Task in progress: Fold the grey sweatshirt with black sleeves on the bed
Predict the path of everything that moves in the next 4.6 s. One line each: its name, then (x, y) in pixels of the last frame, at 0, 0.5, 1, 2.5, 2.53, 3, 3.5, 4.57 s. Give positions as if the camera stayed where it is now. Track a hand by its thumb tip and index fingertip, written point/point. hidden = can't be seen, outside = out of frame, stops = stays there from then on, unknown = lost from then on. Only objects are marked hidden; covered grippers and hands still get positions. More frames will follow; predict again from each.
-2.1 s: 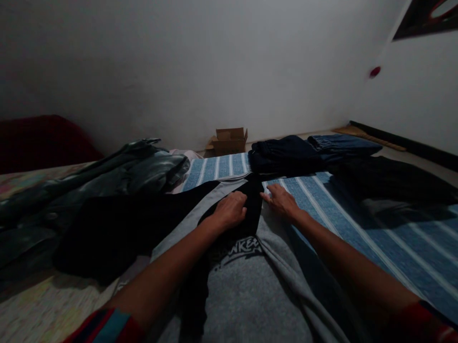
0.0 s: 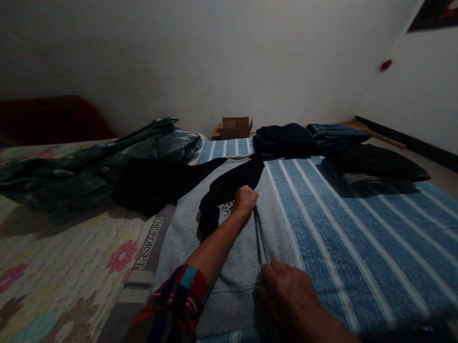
left hand: (254, 195)/(255, 196) (260, 199)/(254, 199) (265, 216)/(256, 207) (288, 280)/(288, 261) (288, 281)/(288, 262) (282, 277)/(283, 263) (286, 282)/(281, 267) (262, 261)/(257, 244)
right hand: (265, 287)/(264, 285) (278, 286)/(273, 289) (292, 275)/(293, 256) (287, 280)/(292, 260) (287, 280)/(292, 260) (285, 283)/(287, 288) (288, 286)/(295, 294) (272, 290)/(264, 264)

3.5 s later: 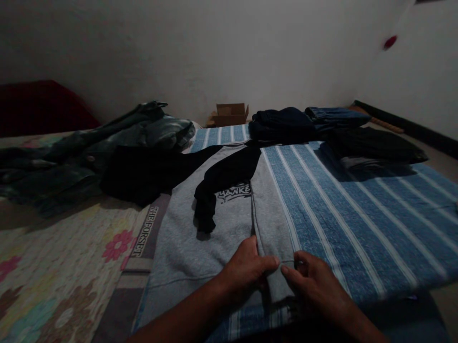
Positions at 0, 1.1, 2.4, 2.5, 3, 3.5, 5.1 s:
left hand: (282, 264)/(277, 251) (258, 246)/(254, 229) (273, 193)/(261, 182) (270, 196)/(260, 184) (267, 206)/(262, 186) (259, 211)/(254, 192) (253, 224)/(256, 211)
right hand: (284, 268)/(290, 274) (268, 272)/(260, 249) (265, 248)/(259, 236) (266, 222)/(259, 213) (252, 193)/(247, 187) (250, 199)/(247, 191) unknown

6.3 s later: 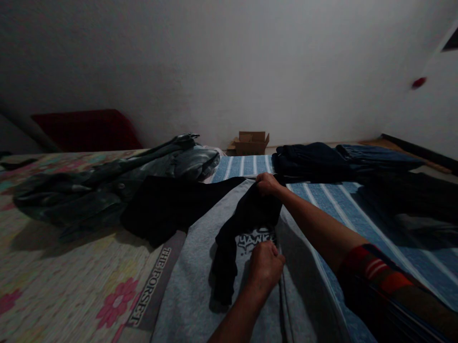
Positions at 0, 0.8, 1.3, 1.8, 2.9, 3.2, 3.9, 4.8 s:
grey sweatshirt with black sleeves: (240, 248) (242, 248) (243, 252) (241, 249) (242, 248) (244, 251) (244, 252) (242, 262)
left hand: (277, 259)/(278, 260) (282, 256)/(283, 260) (291, 272)/(284, 277) (286, 277)/(284, 278) (283, 272)/(282, 275) (284, 272)/(284, 275) (287, 287)/(286, 295) (289, 322)/(284, 309)
right hand: (253, 185)/(256, 188) (265, 186)/(261, 185) (266, 197)/(258, 187) (251, 213)/(242, 203) (253, 190)/(247, 185) (252, 199)/(248, 182) (285, 262)/(279, 252) (299, 318)/(288, 292)

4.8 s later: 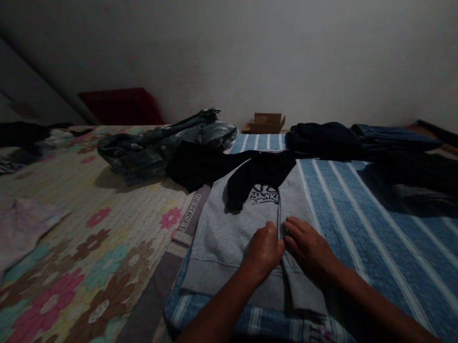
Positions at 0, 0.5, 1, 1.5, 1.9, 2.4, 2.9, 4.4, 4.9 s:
grey sweatshirt with black sleeves: (250, 205) (252, 203) (252, 196) stops
left hand: (280, 242)/(278, 235) (277, 247)/(279, 240) (283, 215)/(284, 214) (293, 192)/(290, 179) (294, 198)/(287, 184) (281, 150)/(280, 152) (284, 154)/(283, 154) (287, 149)/(286, 149) (285, 147)/(288, 145)
right hand: (288, 240)/(283, 226) (283, 273)/(281, 246) (277, 267)/(277, 245) (292, 178)/(287, 175) (278, 168)/(276, 167) stops

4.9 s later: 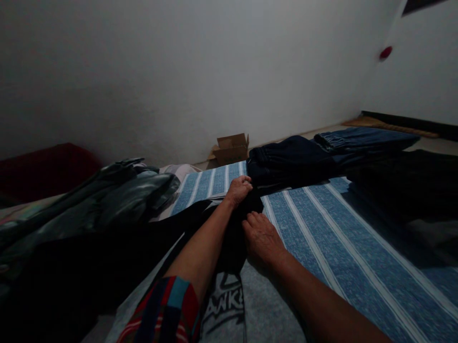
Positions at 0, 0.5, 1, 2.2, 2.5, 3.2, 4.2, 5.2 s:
grey sweatshirt with black sleeves: (210, 300) (211, 301) (210, 302) (206, 308) (203, 312) (207, 317) (202, 323) (214, 309)
left hand: (251, 188)/(254, 183) (251, 186)/(252, 177) (250, 195)/(254, 196) (238, 198)/(243, 194) (204, 221)/(208, 215) (185, 263)/(188, 266) (137, 251)/(129, 258) unknown
right hand: (248, 232)/(244, 229) (248, 231)/(244, 229) (247, 232)/(243, 228) (240, 236)/(241, 221) (240, 238)/(241, 222) (241, 219)/(247, 208) (237, 222)/(249, 204) (239, 222)/(248, 205)

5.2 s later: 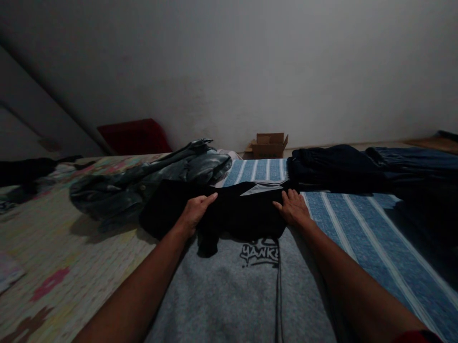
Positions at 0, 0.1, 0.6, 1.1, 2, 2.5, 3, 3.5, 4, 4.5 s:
right hand: (275, 202)/(283, 192) (275, 202)/(284, 192) (274, 203)/(283, 193) (275, 202)/(283, 193) (275, 202)/(283, 192) (275, 202)/(283, 193) (278, 203)/(281, 200) (271, 210)/(278, 208) (264, 218)/(277, 206) (267, 226)/(275, 205)

